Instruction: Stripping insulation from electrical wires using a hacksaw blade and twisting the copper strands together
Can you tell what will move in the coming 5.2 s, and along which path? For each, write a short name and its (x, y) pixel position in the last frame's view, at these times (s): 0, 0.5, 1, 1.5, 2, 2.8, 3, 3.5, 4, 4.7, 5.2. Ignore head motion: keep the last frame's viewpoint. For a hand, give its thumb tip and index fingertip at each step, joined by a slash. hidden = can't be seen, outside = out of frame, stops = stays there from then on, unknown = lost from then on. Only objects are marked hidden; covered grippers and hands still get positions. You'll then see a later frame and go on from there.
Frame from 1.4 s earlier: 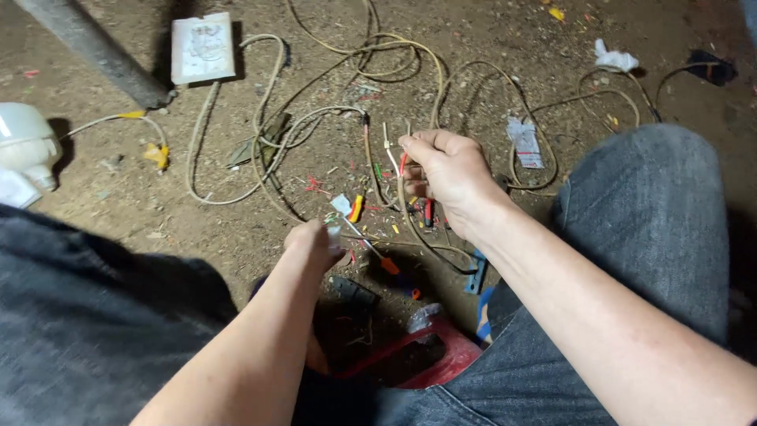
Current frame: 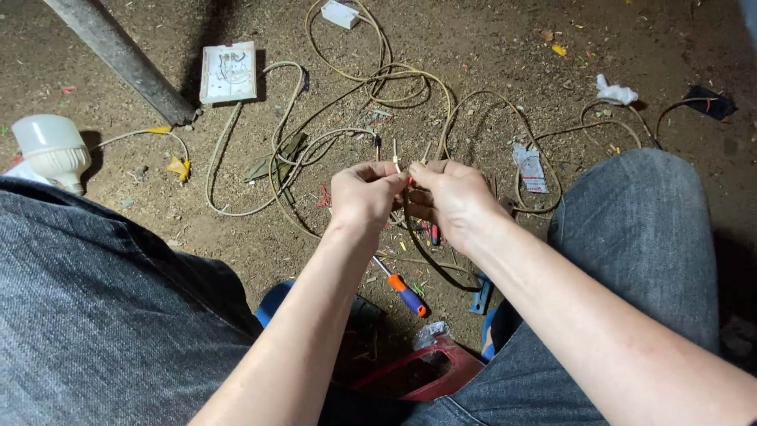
beige cable with red and white wire ends: (406, 201) (396, 214) (407, 234) (408, 240) (401, 196) (408, 176) (401, 168) (399, 160) (402, 151) (414, 204) (414, 211)
left hand: (406, 177)/(400, 171) (404, 172)/(397, 184) (403, 176)/(402, 183) (396, 175)/(397, 208) (394, 164)/(403, 190) (386, 122)/(410, 158) (379, 113)/(402, 141) (377, 115)/(394, 146) (361, 89)/(381, 124) (405, 138)/(414, 140) (394, 137)/(410, 142)
right hand: (408, 162)/(418, 164) (414, 165)/(415, 168) (415, 158)/(412, 196) (409, 161)/(399, 190) (426, 152)/(406, 185) (413, 110)/(399, 142) (412, 96)/(393, 136) (417, 92)/(402, 134) (400, 106)/(399, 110) (411, 122)/(407, 130) (409, 120)/(413, 127)

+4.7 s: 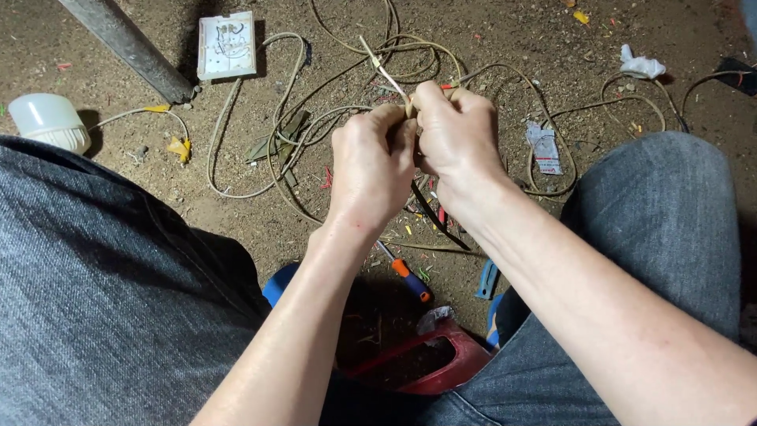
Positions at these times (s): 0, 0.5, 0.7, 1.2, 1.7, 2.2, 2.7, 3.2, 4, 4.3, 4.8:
beige cable with red and white wire ends: (418, 193) (417, 201) (417, 208) (416, 224) (410, 209) (411, 218) (411, 235) (398, 195) (413, 205) (415, 219) (408, 214)
left hand: (409, 121)/(419, 123) (396, 121)/(414, 126) (392, 125)/(411, 132) (390, 132)/(404, 142) (385, 116)/(397, 113) (391, 122)/(404, 139) (397, 146)/(402, 149) (390, 119)/(409, 125) (413, 128)/(423, 132) (409, 138)/(420, 144) (396, 122)/(414, 130)
right hand: (416, 103)/(412, 112) (413, 101)/(418, 109) (411, 102)/(411, 104) (409, 117)/(403, 109) (402, 93)/(400, 101) (395, 101)/(406, 116) (403, 131)/(409, 138) (415, 123)/(418, 125) (431, 133)/(401, 118) (439, 133)/(403, 124) (433, 133)/(394, 106)

